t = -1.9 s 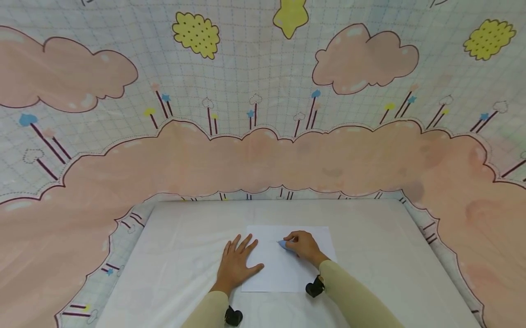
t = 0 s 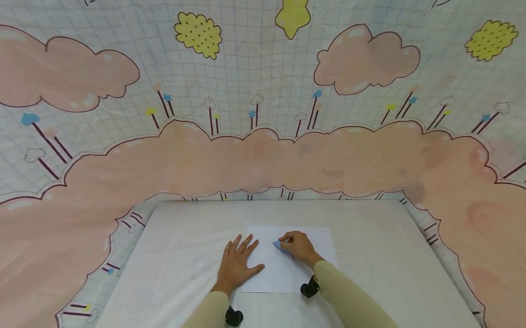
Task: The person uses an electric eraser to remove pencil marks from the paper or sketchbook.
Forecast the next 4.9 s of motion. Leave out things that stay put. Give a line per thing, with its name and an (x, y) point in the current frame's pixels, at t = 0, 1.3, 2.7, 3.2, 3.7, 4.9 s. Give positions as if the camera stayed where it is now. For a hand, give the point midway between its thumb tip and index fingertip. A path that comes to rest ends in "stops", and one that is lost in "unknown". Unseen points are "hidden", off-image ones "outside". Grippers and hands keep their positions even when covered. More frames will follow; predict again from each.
blue electric eraser: (279, 246) (282, 246) (279, 245) (307, 238) (330, 241) hidden
right hand: (275, 243) (276, 243) (274, 242) (299, 236) (321, 239) unknown

